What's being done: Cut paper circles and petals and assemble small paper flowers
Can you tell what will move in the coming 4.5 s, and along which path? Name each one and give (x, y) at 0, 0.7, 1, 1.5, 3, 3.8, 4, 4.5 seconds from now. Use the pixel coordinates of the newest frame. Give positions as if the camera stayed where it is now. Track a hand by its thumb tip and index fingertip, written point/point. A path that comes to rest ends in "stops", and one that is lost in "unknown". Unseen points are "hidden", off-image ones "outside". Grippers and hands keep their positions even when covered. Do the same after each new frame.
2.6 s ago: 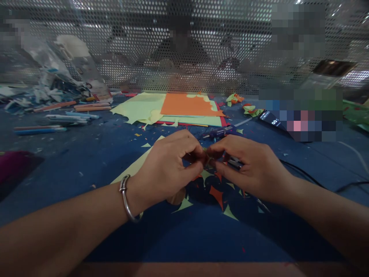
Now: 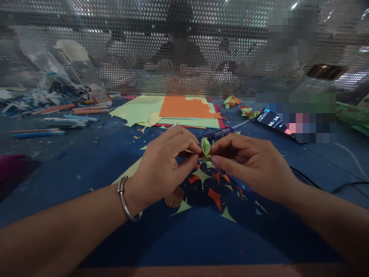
small green paper flower: (206, 149) (205, 155) (204, 155) (205, 156) (196, 145) (225, 110) (230, 104) (230, 104)
left hand: (194, 153)/(201, 158) (194, 158)/(199, 161) (194, 157)/(198, 159) (194, 158)/(199, 161) (192, 146)/(191, 146) (234, 98)/(238, 97) (235, 112)/(237, 113) (216, 163)/(219, 163)
right hand: (209, 160)/(210, 158) (209, 157)/(210, 159) (211, 157)/(209, 158) (211, 159)/(211, 159) (224, 156)/(225, 167) (230, 152)/(228, 157) (235, 144)/(235, 149) (218, 158)/(222, 163)

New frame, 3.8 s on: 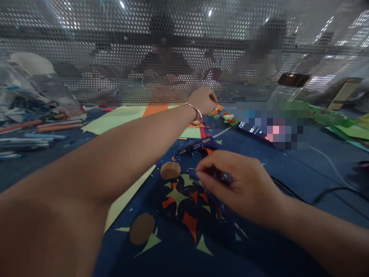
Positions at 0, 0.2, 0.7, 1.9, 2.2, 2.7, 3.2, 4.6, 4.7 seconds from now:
small green paper flower: (205, 120) (211, 113) stops
left hand: (212, 108)/(216, 108) (209, 126)/(210, 126) (184, 189)/(187, 190) (169, 228)/(181, 221) (167, 250)/(168, 252) (167, 214)/(159, 225) (171, 227)/(182, 235) (175, 229)/(174, 231) (173, 215)/(176, 214)
right hand: (201, 174)/(199, 179) (207, 163)/(207, 168) (186, 184)/(192, 188) (171, 227)/(192, 225) (169, 260)/(192, 248) (167, 227)/(191, 225) (169, 233)/(190, 224) (174, 238)/(194, 227) (172, 232)/(193, 218)

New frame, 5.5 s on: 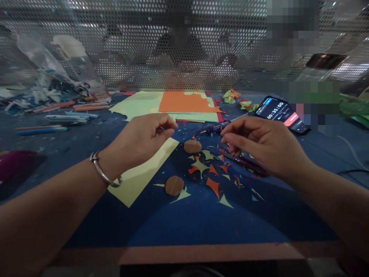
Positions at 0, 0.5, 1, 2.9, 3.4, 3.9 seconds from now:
pale yellow-green paper strip: (144, 172) (142, 169) (135, 159) (149, 139) stops
orange paper sheet: (184, 102) (184, 102) (184, 102) (182, 99) (175, 63) (200, 105)
dark thread snips: (243, 161) (243, 161) (246, 162) (243, 154) (248, 133) (245, 139)
left hand: (174, 131)/(172, 132) (171, 146)/(158, 135) (148, 135)/(154, 122) (172, 97)/(169, 93) (150, 63)/(142, 49) (172, 86)/(173, 85)
right hand: (223, 136)/(224, 137) (233, 131)/(242, 147) (231, 155)/(240, 158) (233, 143)/(241, 147) (238, 127)/(245, 128) (220, 131)/(233, 137)

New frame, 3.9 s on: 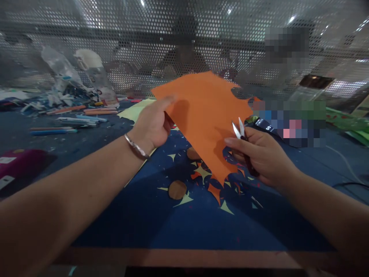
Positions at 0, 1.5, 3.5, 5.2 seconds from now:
orange paper sheet: (205, 115) (191, 124) (176, 100) hidden
left hand: (181, 98)/(182, 97) (175, 127)/(180, 125) (172, 100)/(178, 88) unknown
right hand: (223, 140)/(235, 146) (234, 122)/(240, 147) (227, 134)/(235, 146) (200, 158)/(201, 155)

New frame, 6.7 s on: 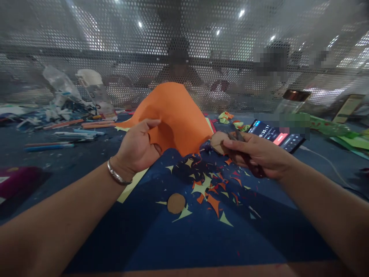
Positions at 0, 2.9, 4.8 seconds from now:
dark thread snips: (245, 150) (227, 155) (230, 158)
brown cardboard disc: (220, 142) (194, 152) (201, 144)
left hand: (163, 121)/(170, 112) (194, 147)/(178, 154) (201, 143)/(206, 140)
right hand: (220, 141)/(229, 147) (205, 161)/(209, 154) (208, 148)/(222, 160)

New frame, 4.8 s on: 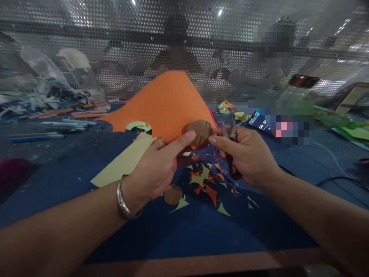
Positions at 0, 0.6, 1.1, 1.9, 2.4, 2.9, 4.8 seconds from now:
orange paper sheet: (164, 106) (156, 118) (153, 115) (148, 117) hidden hidden (156, 116)
dark thread snips: (231, 148) (227, 149) (226, 152) (207, 152) (208, 156) (216, 157) (224, 149)
brown cardboard disc: (199, 133) (195, 137) (195, 137) (179, 121) hidden hidden (194, 135)
left hand: (200, 131)/(205, 129) (191, 126)/(199, 130) (194, 129)/(194, 134) (185, 120)/(183, 125) unknown
right hand: (207, 137)/(222, 150) (203, 141)/(219, 152) (203, 143)/(218, 153) (199, 148)/(202, 162) (201, 159)/(198, 165) (204, 146)/(202, 162) (213, 134)/(217, 155)

